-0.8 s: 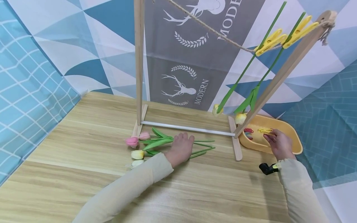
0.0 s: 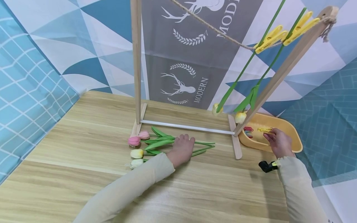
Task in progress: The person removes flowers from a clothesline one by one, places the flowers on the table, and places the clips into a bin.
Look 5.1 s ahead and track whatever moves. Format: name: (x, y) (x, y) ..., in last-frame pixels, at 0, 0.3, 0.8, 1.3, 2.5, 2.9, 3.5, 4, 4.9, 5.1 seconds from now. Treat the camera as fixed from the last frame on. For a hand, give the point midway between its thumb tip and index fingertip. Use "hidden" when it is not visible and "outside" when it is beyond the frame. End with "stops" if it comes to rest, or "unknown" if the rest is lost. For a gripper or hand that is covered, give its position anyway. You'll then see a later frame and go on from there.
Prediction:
pink tulip: (167, 142) (168, 142) (167, 142) (168, 146) (166, 147) (165, 147) (164, 147) (184, 155) stops
yellow clothespin: (265, 130) (265, 130) (264, 130) (263, 131) (257, 135) (257, 136) (257, 138) (261, 139) stops
left hand: (187, 148) (187, 149) (187, 149) (187, 149) (184, 150) (186, 149) (186, 147) (188, 139) (205, 101) (213, 93)
right hand: (270, 128) (270, 128) (269, 128) (265, 130) (261, 135) unknown

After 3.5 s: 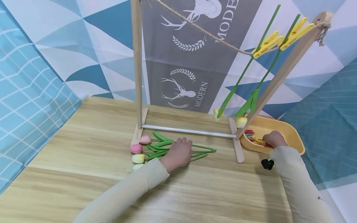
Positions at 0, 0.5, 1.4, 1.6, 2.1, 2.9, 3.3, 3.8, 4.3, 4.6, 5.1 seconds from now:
pink tulip: (165, 152) (186, 162) stops
yellow tulip: (236, 86) (236, 86) (236, 86) (236, 86) (236, 86) (236, 83) (236, 83) (238, 84) (238, 86) (236, 87) (225, 80)
left hand: (187, 151) (189, 143) (205, 105) (213, 97) (229, 79) (245, 64) (247, 66) (249, 68) (253, 68) (252, 70) (236, 72)
right hand: (263, 143) (266, 130) (270, 90) (271, 77) (279, 43) (276, 30) (274, 30) (276, 34) (276, 37) (278, 37) (289, 30)

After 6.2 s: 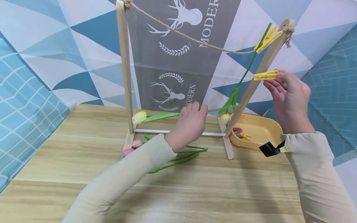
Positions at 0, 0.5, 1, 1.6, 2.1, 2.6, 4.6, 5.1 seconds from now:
yellow tulip: (177, 114) (164, 136) (152, 154) (146, 165) (147, 170) (147, 171) (149, 168) (149, 168)
yellow clothespin: (266, 76) (266, 97) (264, 112) (257, 124) (253, 128) (252, 129) (244, 132) (245, 132)
left hand: (199, 115) (185, 140) (177, 157) (173, 169) (171, 175) (169, 178) stops
right hand: (277, 70) (275, 92) (273, 109) (265, 121) (260, 126) (258, 127) (249, 133) unknown

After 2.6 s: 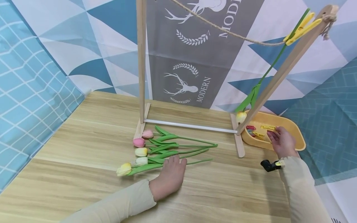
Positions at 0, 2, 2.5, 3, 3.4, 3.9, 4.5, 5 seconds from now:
yellow tulip: (160, 165) (161, 167) (161, 167) (161, 167) (171, 170) stops
yellow clothespin: (269, 128) (259, 131) stops
left hand: (177, 170) (179, 171) (178, 170) (178, 170) (177, 169) (180, 158) (189, 136) (203, 117)
right hand: (275, 127) (264, 133) unknown

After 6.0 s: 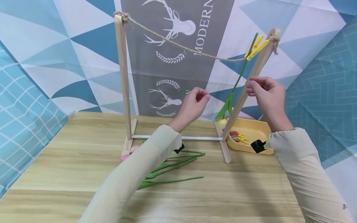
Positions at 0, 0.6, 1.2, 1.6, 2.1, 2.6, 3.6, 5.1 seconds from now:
yellow tulip: (233, 90) (233, 90) (234, 89) (234, 90) (234, 91) (232, 92) (208, 100) (150, 151)
yellow clothespin: (257, 48) (257, 48) (256, 48) (255, 49) (256, 49) (258, 50) (281, 50) (251, 123)
left hand: (206, 95) (224, 86) (235, 77) (242, 72) (246, 70) (249, 72) (222, 94) (173, 150)
right hand: (248, 78) (265, 48) (264, 39) (261, 37) (262, 39) (264, 42) (291, 47) (256, 124)

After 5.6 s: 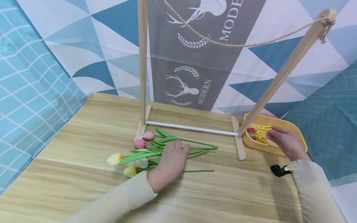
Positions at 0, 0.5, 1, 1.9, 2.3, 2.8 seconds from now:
yellow tulip: (156, 154) (151, 165) (152, 174) (159, 178) (158, 178) (156, 185)
yellow clothespin: (264, 128) (259, 130) (257, 128) (255, 127) stops
left hand: (180, 154) (180, 164) (179, 176) (180, 181) stops
right hand: (271, 129) (263, 129) (261, 128) (255, 125) stops

